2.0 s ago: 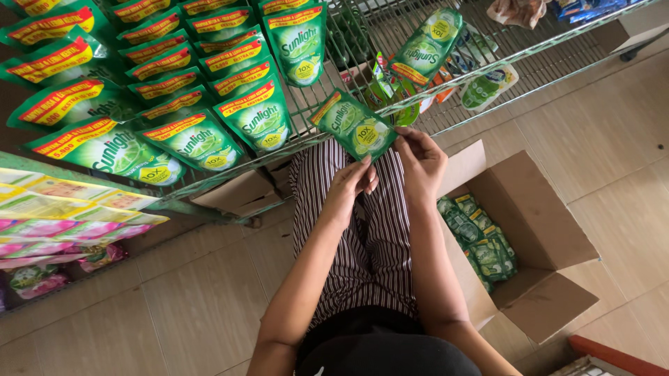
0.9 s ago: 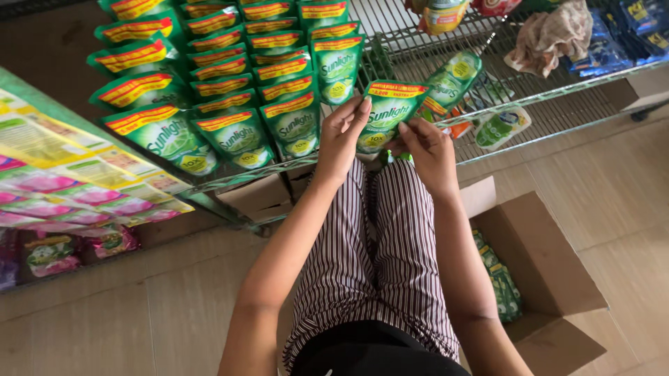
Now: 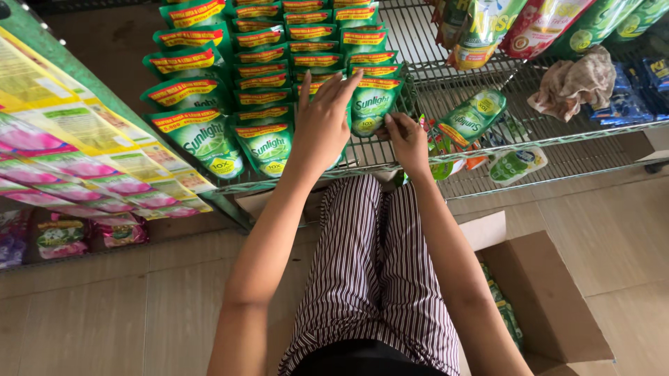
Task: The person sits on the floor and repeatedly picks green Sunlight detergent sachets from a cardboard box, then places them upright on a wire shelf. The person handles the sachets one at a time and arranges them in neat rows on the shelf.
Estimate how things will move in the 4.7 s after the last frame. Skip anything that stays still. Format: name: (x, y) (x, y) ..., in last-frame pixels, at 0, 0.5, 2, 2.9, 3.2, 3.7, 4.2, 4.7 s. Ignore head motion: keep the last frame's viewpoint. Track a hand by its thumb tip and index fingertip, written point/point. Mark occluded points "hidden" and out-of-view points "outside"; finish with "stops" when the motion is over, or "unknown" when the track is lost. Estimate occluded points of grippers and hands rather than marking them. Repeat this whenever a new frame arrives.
green Sunlight detergent sachet: (372, 104) (386, 90) stops
green Sunlight detergent sachet: (473, 116) (473, 116) (485, 138) (457, 154) (433, 154) (426, 146) (429, 151) (431, 167)
left hand: (339, 109)/(358, 68) (418, 137)/(430, 115) (495, 110)/(506, 98) (437, 176)/(435, 163) (406, 171)/(407, 170) (403, 168)/(405, 179) (401, 166)/(403, 179) (398, 169)/(414, 183)
right hand: (387, 117)/(383, 119) (400, 130)/(402, 120) (504, 183)/(516, 167) (470, 180)/(463, 178) (449, 177)/(441, 174) (441, 174)/(432, 183) (450, 177)/(448, 189) (454, 183)/(452, 199)

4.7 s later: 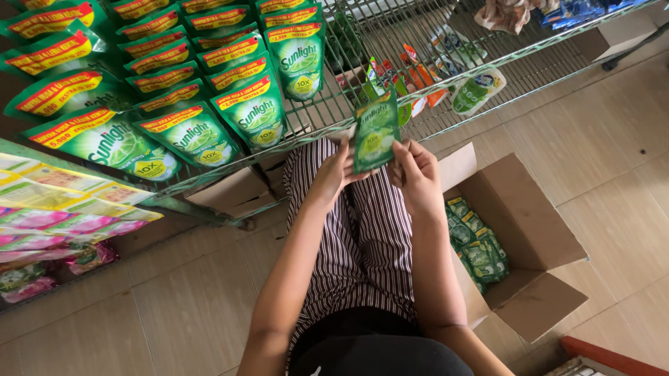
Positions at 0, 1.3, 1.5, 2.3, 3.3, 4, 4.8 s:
green Sunlight detergent sachet: (375, 132) (348, 103) (335, 94) (304, 83) stops
left hand: (344, 140)/(366, 150) (348, 72)/(339, 65) (345, 66)/(334, 55) (275, 41)/(267, 35) (349, 122)/(348, 108) (491, 188)/(512, 167) (486, 162)/(489, 154)
right hand: (401, 144)/(402, 162) (381, 68)/(383, 63) (372, 73)/(375, 58) (309, 112)/(323, 95) (315, 115)/(344, 74) (457, 220)/(480, 213) (446, 225)/(468, 217)

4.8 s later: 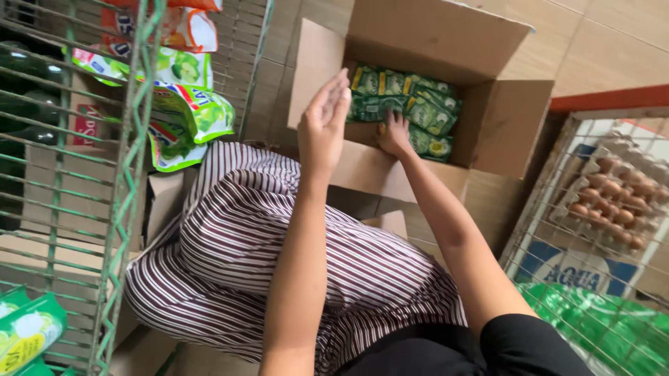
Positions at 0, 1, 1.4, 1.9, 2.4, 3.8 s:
green Sunlight detergent sachet: (378, 108) (377, 116) (379, 175) outside outside outside
left hand: (346, 93)/(343, 72) (376, 104)/(371, 92) (357, 177)/(364, 160) (187, 371)/(200, 353) outside outside/(155, 345)
right hand: (374, 127)/(388, 101) (383, 129)/(389, 115) (396, 177)/(411, 162) outside outside outside

